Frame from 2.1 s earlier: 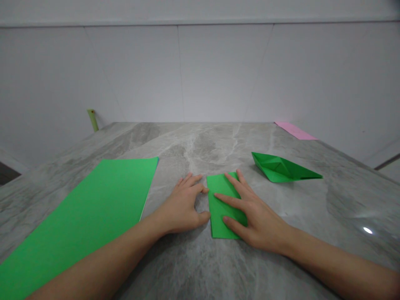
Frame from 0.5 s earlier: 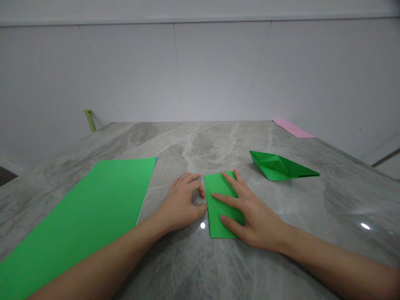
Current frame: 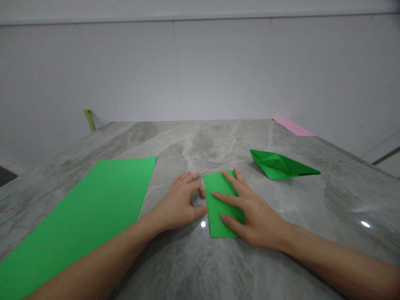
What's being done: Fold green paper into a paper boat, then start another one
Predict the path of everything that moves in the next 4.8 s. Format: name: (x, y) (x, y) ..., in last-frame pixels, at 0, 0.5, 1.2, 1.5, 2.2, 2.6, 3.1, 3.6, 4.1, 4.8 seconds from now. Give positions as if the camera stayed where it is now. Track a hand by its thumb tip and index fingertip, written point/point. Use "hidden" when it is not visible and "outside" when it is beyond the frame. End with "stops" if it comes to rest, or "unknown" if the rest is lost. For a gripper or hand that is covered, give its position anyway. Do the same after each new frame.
left hand: (203, 209)/(204, 200) (203, 209)/(205, 197) (207, 208)/(207, 215) (208, 212)/(206, 219) (208, 220)/(216, 223) (206, 218)/(214, 222) (203, 215)/(217, 222) (202, 218)/(218, 220) (203, 221)/(217, 221) (200, 220)/(215, 224)
right hand: (223, 219)/(212, 195) (223, 220)/(212, 196) (223, 220)/(212, 197) (223, 220)/(212, 197) (226, 219)/(216, 196) (226, 220)/(216, 197) (225, 219)/(216, 196) (227, 221)/(216, 197) (230, 245)/(213, 207) (226, 241)/(212, 206)

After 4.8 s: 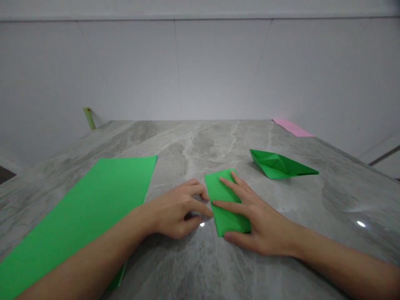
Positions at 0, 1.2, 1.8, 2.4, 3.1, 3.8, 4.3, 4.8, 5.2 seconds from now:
left hand: (201, 219)/(215, 223) (198, 207)/(212, 210) (194, 207)/(212, 211) (191, 207)/(213, 211) (189, 207)/(214, 211) (188, 207)/(214, 212) (186, 206)/(213, 212) stops

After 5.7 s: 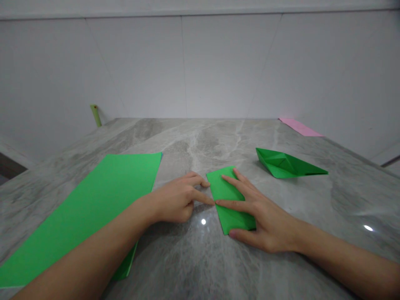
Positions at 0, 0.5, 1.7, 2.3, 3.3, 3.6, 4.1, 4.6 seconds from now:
left hand: (189, 202)/(219, 208) (191, 195)/(216, 195) (188, 188)/(211, 188) (190, 188)/(211, 189) stops

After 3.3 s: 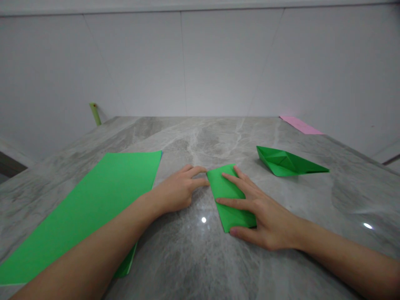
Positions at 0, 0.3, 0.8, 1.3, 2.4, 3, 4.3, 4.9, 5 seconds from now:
left hand: (190, 187)/(212, 185) (189, 188)/(212, 185) (189, 187)/(211, 185) (191, 188)/(211, 187) (231, 220)/(217, 181) (232, 220)/(218, 182) (228, 212)/(216, 181) (236, 224)/(226, 182) (237, 226)/(226, 181)

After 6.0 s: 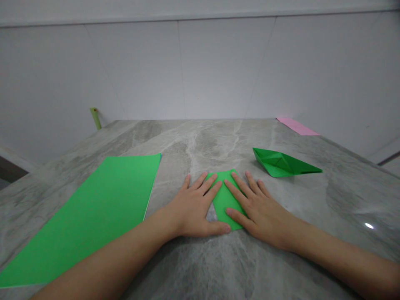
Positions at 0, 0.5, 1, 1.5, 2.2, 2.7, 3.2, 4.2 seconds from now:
right hand: (227, 211)/(225, 182) (226, 210)/(226, 179) (227, 211)/(226, 178) (237, 212)/(231, 186) (240, 259)/(243, 208) (241, 283)/(253, 240) (254, 183)/(254, 187) (239, 215)/(236, 202)

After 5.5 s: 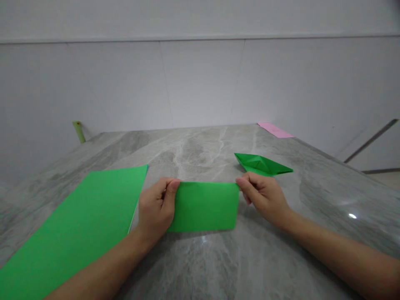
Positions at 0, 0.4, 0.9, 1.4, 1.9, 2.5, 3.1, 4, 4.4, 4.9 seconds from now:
folded green paper rectangle: (204, 207) (208, 215) (213, 217) (222, 264) (223, 259) (221, 262) (217, 257) (216, 234) (213, 229) (212, 220)
left hand: (173, 181)/(178, 190) (186, 185)/(188, 196) (189, 189)/(189, 198) (209, 216)/(205, 225) (207, 220)/(199, 230) (207, 212)/(203, 224) (208, 209)/(199, 222) (204, 205)/(193, 219) (199, 196)/(188, 210) (189, 186)/(185, 200)
right hand: (238, 179)/(246, 196) (232, 182)/(235, 191) (235, 195)/(234, 192) (226, 232)/(222, 240) (221, 222)/(214, 227) (218, 220)/(214, 226) (220, 219)/(216, 227) (220, 205)/(219, 214) (220, 204)/(219, 212) (223, 194)/(222, 205)

